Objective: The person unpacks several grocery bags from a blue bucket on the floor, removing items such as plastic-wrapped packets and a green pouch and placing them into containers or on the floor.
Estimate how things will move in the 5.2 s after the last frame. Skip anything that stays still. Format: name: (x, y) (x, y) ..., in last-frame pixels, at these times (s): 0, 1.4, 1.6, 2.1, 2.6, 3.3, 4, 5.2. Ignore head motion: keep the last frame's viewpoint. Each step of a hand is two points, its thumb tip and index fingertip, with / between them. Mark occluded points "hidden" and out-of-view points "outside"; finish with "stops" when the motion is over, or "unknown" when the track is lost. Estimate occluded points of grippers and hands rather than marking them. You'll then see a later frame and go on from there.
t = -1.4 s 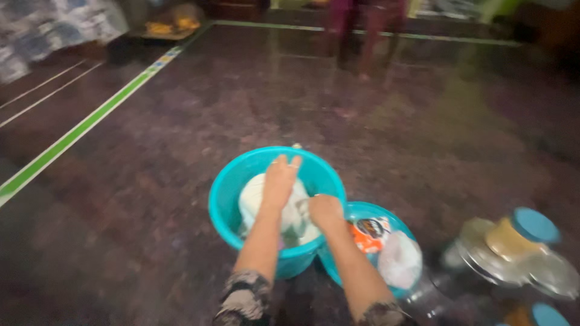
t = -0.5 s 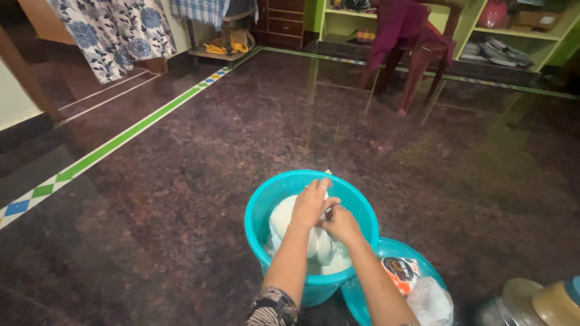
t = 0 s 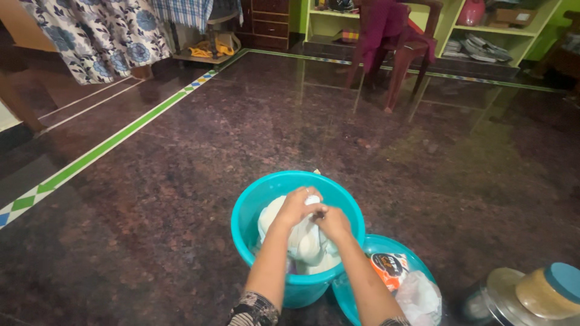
large white grain bag with label: (306, 237) (305, 236) (306, 237) (316, 226) (317, 223) (327, 197) (405, 213) (392, 285)
bluish-white plastic bag: (270, 217) (270, 217) (270, 217) (270, 217) (270, 217) (270, 217) (301, 221) (302, 222)
left hand: (324, 207)/(317, 198) (300, 209)/(305, 198) (305, 207)/(310, 199) (299, 197)/(292, 191) (298, 190)/(290, 197) (291, 178)/(294, 181) (300, 218)/(294, 214) (298, 221)/(292, 216)
right hand: (311, 219)/(317, 214) (305, 216)/(314, 203) (306, 215)/(315, 205) (325, 203)/(334, 201) (325, 202)/(331, 196) (348, 180)/(351, 176) (435, 200)/(436, 197) (405, 267)/(405, 269)

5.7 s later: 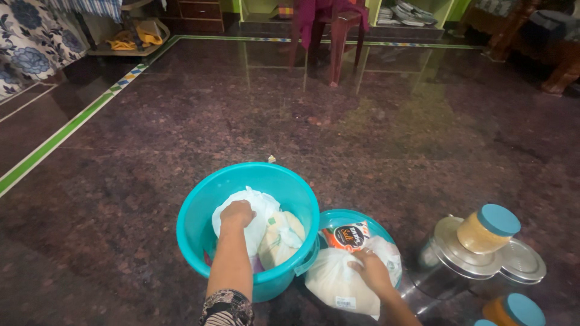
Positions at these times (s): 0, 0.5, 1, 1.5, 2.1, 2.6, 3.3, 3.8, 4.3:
large white grain bag with label: (343, 283) (353, 276) stops
left hand: (254, 214)/(247, 211) (253, 214)/(247, 212) (248, 215)/(248, 214) (247, 239)/(242, 241) (249, 252)/(243, 252) (245, 254)/(240, 251) (256, 237)/(258, 197) (248, 205)/(244, 197) (241, 200)/(235, 195)
right hand: (349, 263)/(352, 253) (351, 242)/(345, 237) (264, 249)/(274, 256) (272, 242)/(280, 245) (271, 247)/(281, 251) (284, 240)/(287, 236) (288, 229)/(287, 227) (288, 225)/(287, 223) (288, 231)/(289, 220)

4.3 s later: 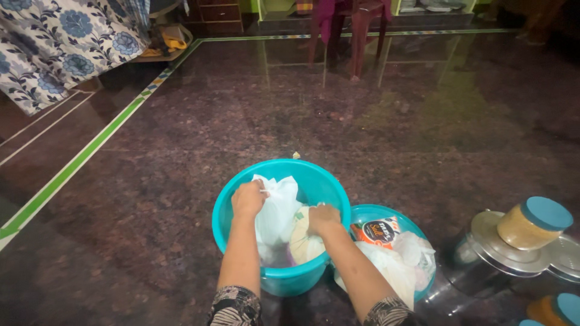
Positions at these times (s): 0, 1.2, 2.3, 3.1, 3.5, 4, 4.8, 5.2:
small knotted bag of beige grain: (306, 236) (309, 231) (301, 201) (298, 199) (301, 205) (357, 232) (397, 194) (442, 234)
left hand: (268, 195)/(262, 190) (303, 219)/(298, 203) (300, 186)/(299, 179) (299, 180)/(300, 174) (308, 183)/(309, 177) (364, 184)/(369, 175) (407, 186)/(403, 182) (417, 207)/(407, 203)
right hand: (313, 226)/(315, 215) (311, 194)/(310, 187) (322, 184)/(320, 166) (320, 174)/(322, 172) (323, 177)/(324, 171) (367, 175)/(366, 166) (407, 207)/(404, 209) (426, 209)/(428, 204)

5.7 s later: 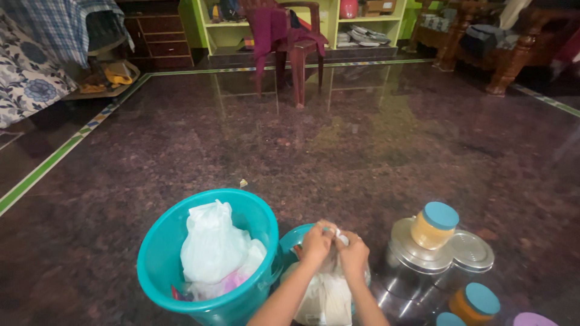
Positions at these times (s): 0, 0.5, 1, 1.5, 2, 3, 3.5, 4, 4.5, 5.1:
small knotted bag of beige grain: (333, 255) (325, 253) (310, 222) (293, 231) (292, 235) (290, 248) (278, 243) stops
bluish-white plastic bag: (214, 244) (214, 244) (215, 252) (217, 249) (219, 249) (220, 249) (220, 249) (224, 254) (210, 248) (211, 248)
left hand: (331, 230)/(332, 229) (242, 209)/(235, 196) (213, 235)/(201, 216) (217, 234)/(205, 217) (212, 238)/(203, 221) (203, 230)/(201, 228) (212, 250)/(204, 230) (212, 258)/(212, 241) (219, 244)/(221, 235) (222, 245)/(225, 239)
right hand: (337, 237)/(342, 231) (338, 236)/(340, 233) (320, 210)/(323, 208) (298, 221)/(302, 217) (299, 230)/(301, 226) (297, 241)/(296, 230) (255, 197)/(255, 187) (235, 249)/(237, 244) (248, 233)/(247, 230) (241, 212)/(240, 203)

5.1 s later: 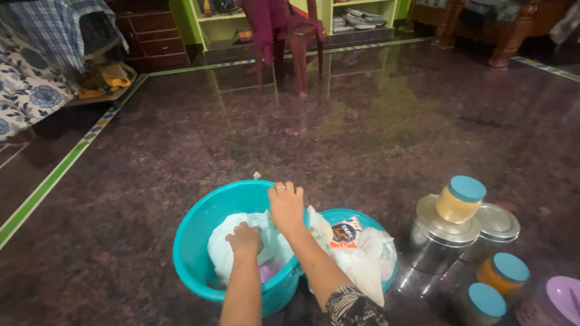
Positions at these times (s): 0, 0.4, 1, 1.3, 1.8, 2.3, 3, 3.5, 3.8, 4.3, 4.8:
small knotted bag of beige grain: (319, 227) (319, 227) (318, 220) (317, 224) (344, 234) (385, 230) (398, 202) (394, 212) (394, 211) (395, 216) (395, 216)
left hand: (255, 237)/(256, 231) (255, 239)/(257, 233) (259, 238)/(260, 233) (258, 237)/(260, 233) (258, 242)/(261, 234) (259, 243)/(262, 235) (264, 251)/(261, 235) (263, 251)/(260, 235) (262, 249)/(260, 235) (258, 246)/(260, 235) (258, 244)/(262, 235)
right hand: (275, 202)/(273, 193) (288, 186)/(292, 179) (312, 235)/(310, 227) (313, 226)/(314, 226) (345, 214)/(349, 215) (386, 205)/(387, 208) (405, 187)/(407, 180) (400, 198)/(395, 195) (388, 191)/(388, 181) (314, 201)/(309, 189) (280, 235)/(276, 226)

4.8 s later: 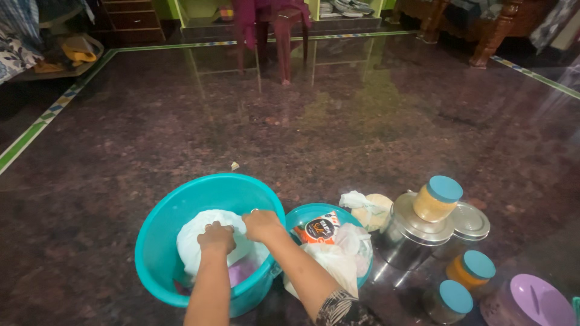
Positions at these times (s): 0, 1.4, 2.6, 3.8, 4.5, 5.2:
bluish-white plastic bag: (214, 237) (220, 240) (225, 226) (222, 217) (222, 215) (215, 215)
left hand: (227, 241)/(232, 230) (215, 245)/(212, 225) (206, 213)/(205, 211) (205, 203)/(201, 197) (207, 199)/(203, 197) (189, 197)/(174, 193)
right hand: (250, 231)/(247, 221) (255, 230)/(252, 228) (258, 231)/(257, 230) (236, 230)/(244, 217) (244, 218)/(240, 214) (231, 226)/(234, 217)

